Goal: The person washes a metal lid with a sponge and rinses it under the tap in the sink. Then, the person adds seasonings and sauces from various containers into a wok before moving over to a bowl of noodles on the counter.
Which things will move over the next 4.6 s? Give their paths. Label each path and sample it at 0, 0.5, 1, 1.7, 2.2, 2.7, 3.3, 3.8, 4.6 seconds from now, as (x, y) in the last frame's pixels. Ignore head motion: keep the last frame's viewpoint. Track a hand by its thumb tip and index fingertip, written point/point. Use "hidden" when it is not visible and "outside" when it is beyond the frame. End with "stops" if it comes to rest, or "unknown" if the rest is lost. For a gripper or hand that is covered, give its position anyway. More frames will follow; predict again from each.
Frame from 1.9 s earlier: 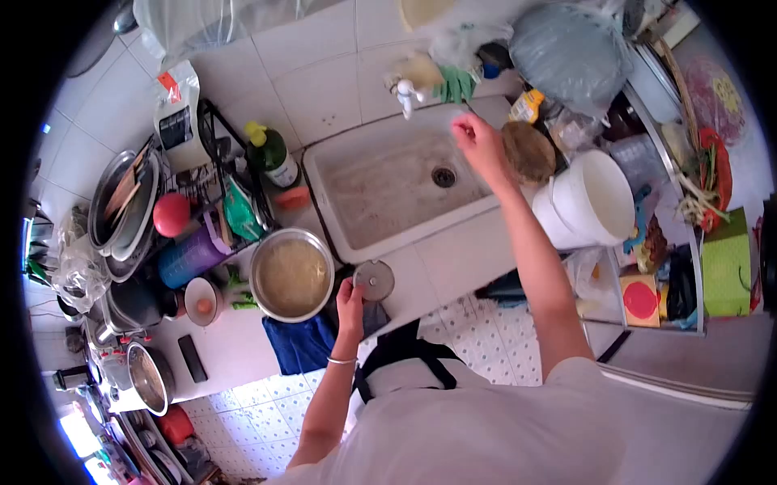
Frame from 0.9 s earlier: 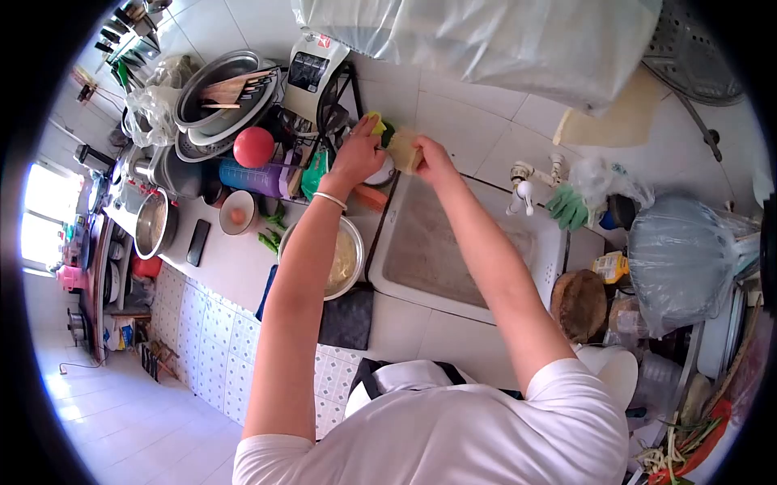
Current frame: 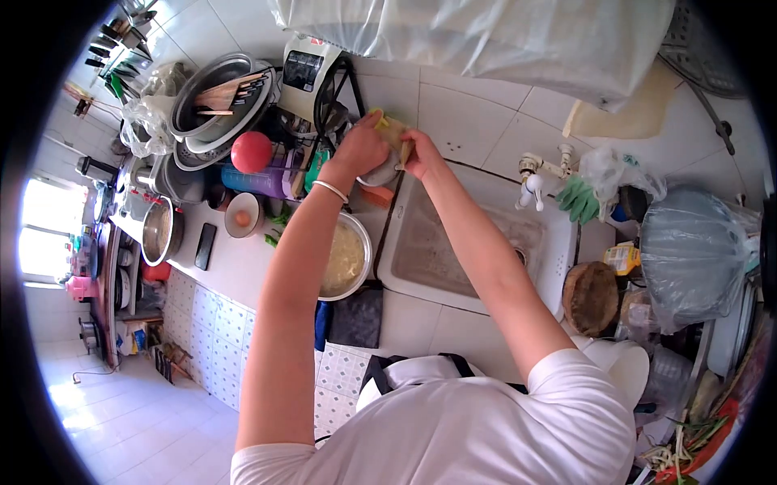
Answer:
small round metal lid: (379, 170) (384, 167) (476, 232) (487, 256) (489, 269) (486, 258) (482, 267) stops
pale yellow sponge cloth: (395, 137) (408, 142) (502, 239) (491, 275) (502, 261) (485, 273) (494, 264) (484, 268) (517, 276)
left hand: (380, 145)/(371, 140) (384, 140)/(380, 136) (472, 236)/(477, 225) (483, 270)/(488, 262) (487, 277)/(494, 266) (480, 277)/(487, 266) (482, 274)/(488, 264) (477, 276)/(483, 265) (472, 272)/(477, 260)
right hand: (401, 133)/(392, 130) (418, 136)/(414, 132) (492, 236)/(501, 226) (489, 271)/(485, 260) (495, 262)/(490, 251) (490, 266)/(488, 258) (492, 261)/(490, 254) (488, 264)/(482, 258) (513, 258)/(517, 253)

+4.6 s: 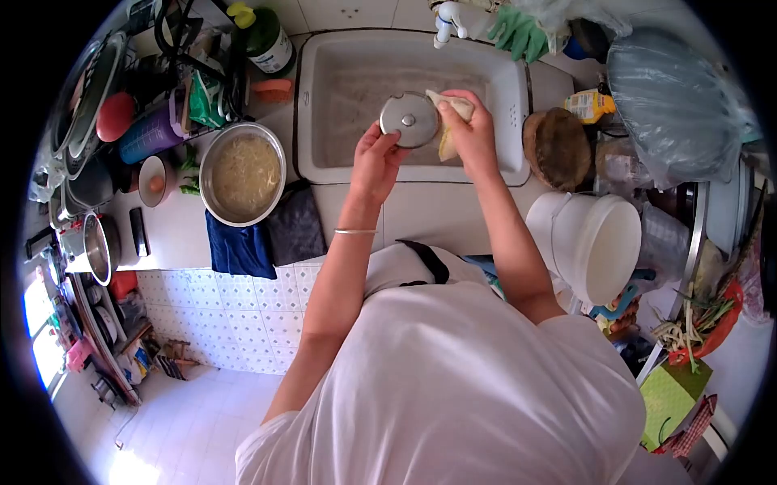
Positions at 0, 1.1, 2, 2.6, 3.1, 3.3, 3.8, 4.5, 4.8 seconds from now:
small round metal lid: (409, 120) (393, 130) (397, 112) (401, 124) (397, 130) (403, 141) (381, 118) (385, 135) (389, 129)
pale yellow sponge cloth: (452, 120) (399, 123) (416, 124) (401, 127) (393, 132) (395, 135) (398, 142) (397, 134) (399, 147)
left hand: (396, 132)/(398, 117) (403, 132)/(405, 120) (388, 124)/(394, 115) (403, 145)/(406, 126) (394, 145)/(397, 128) (406, 163)/(413, 146) (382, 140)/(384, 118) (391, 144)/(395, 123) (393, 151)/(399, 128)
right hand: (445, 104)/(449, 96) (404, 118)/(397, 108) (403, 126)/(406, 109) (416, 136)/(403, 130) (411, 136)/(403, 131) (424, 155)/(416, 155) (396, 126)/(393, 115) (397, 150)/(387, 120) (411, 147)/(392, 133)

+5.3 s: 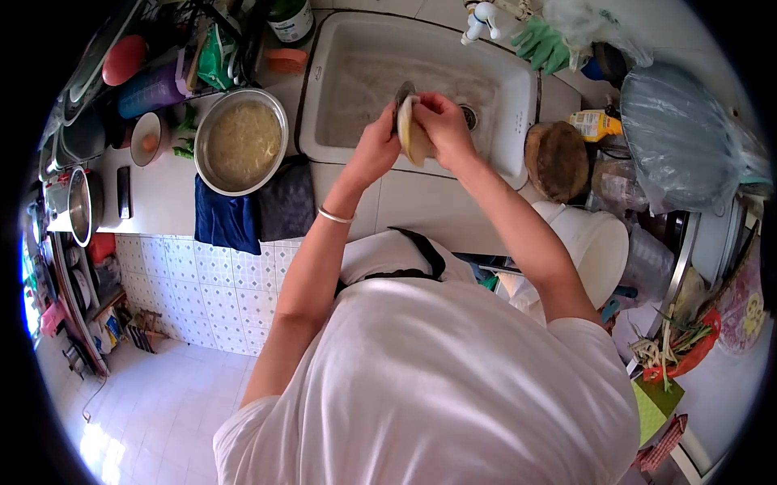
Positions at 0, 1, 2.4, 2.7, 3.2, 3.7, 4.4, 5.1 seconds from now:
small round metal lid: (404, 99) hidden hidden (398, 112) stops
pale yellow sponge cloth: (412, 131) (392, 100) (399, 127) (403, 112) (398, 124) (413, 120) (407, 120) (402, 120)
right hand: (411, 108)/(411, 104) (407, 101)/(410, 95) (423, 111)/(421, 90) (408, 111)/(417, 90) (403, 115)/(395, 106) (419, 108)/(411, 99) (401, 114)/(393, 104) (407, 111)/(399, 101)

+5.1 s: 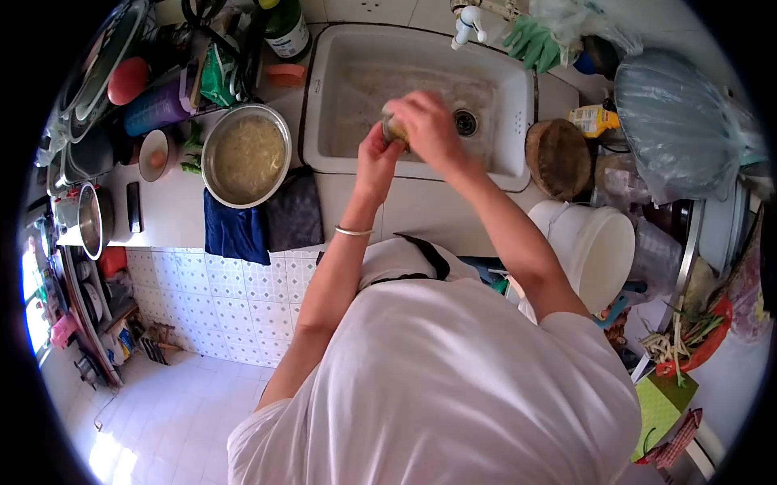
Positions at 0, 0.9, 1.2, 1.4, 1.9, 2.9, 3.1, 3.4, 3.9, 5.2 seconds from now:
small round metal lid: (393, 124) (394, 131) (399, 128) (398, 129) (397, 126) (394, 120) (396, 130) (396, 131) (394, 130) (380, 133)
pale yellow sponge cloth: (398, 127) (396, 141) (401, 146) (403, 151) (402, 141) (418, 140) (426, 139) (416, 126) (419, 127) (395, 120)
left hand: (402, 141)/(404, 125) (404, 147)/(408, 131) (401, 148)/(404, 128) (399, 147)/(401, 124) (399, 144)/(401, 121) (390, 125)/(389, 111) (394, 133)/(394, 115) (407, 136)/(409, 121) (402, 137)/(408, 123) (387, 132)/(385, 109)
right hand: (403, 118)/(394, 109) (401, 129)/(394, 122) (403, 138)/(395, 132) (401, 141)/(394, 136) (401, 122)/(400, 119) (422, 128)/(429, 108) (425, 123)/(429, 105) (410, 108)/(426, 96) (415, 107)/(423, 104) (381, 109)/(404, 101)

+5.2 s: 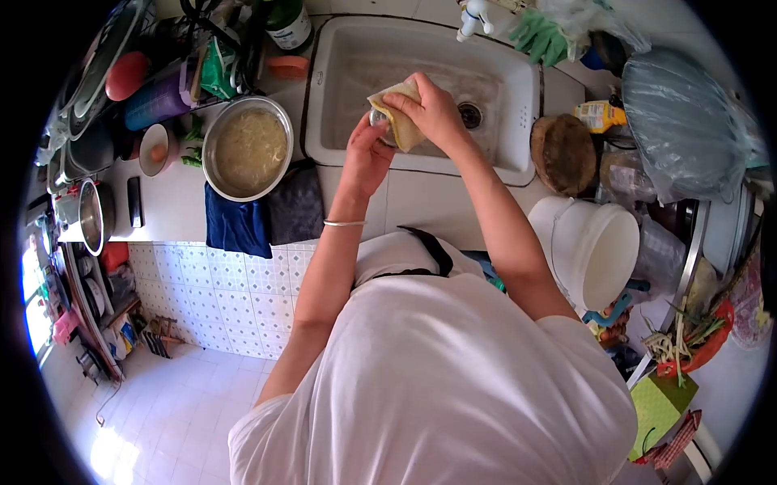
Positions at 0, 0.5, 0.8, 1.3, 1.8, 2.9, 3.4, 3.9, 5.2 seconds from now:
small round metal lid: (384, 125) hidden hidden hidden (397, 122) (380, 111) (381, 118) (383, 116) (390, 104)
pale yellow sponge cloth: (399, 113) (391, 111) (394, 112) (390, 112) (408, 97) (393, 112) (388, 96) (391, 134) (457, 111)
left hand: (391, 124)/(389, 101) (376, 113)/(376, 96) (378, 115)/(379, 96) (376, 113)/(376, 99) (412, 134)/(408, 104) (382, 116)/(383, 95) (368, 111)/(379, 98) (365, 111)/(385, 104) (357, 93)/(375, 84)
right hand: (385, 101)/(408, 93) (449, 90)/(443, 81) (428, 102)/(429, 94) (498, 113)/(506, 110) (392, 98)/(405, 86) (398, 107)/(408, 103) (390, 94)/(402, 95) (392, 124)/(395, 114) (456, 99)/(445, 108)

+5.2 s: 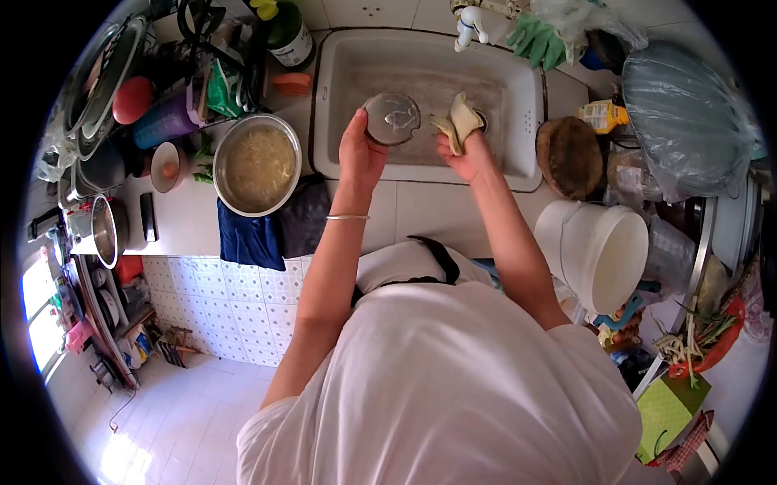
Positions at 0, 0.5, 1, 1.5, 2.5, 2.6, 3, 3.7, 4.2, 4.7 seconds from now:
small round metal lid: (392, 119) (406, 106) (400, 128) (398, 131) (404, 139) (402, 133) (398, 137) (389, 136) (382, 130) (381, 127)
pale yellow sponge cloth: (459, 122) (426, 130) (405, 137) (393, 135) (396, 162) (390, 142) (411, 132) (400, 124) (395, 136) (380, 153)
left hand: (360, 110)/(376, 100) (386, 104)/(387, 96) (375, 116)/(411, 99) (376, 123)/(404, 104) (384, 126)/(412, 109) (378, 121)/(406, 102) (372, 117)/(398, 102) (363, 123)/(385, 104) (355, 119)/(380, 100) (353, 119)/(378, 96)
right hand: (457, 110)/(447, 120) (428, 119)/(432, 113) (395, 155)/(390, 137) (399, 135)/(395, 128) (403, 163)/(397, 158) (401, 145)/(396, 141) (423, 135)/(419, 124) (411, 136)/(410, 129) (406, 142)/(406, 133) (388, 152)/(388, 151)

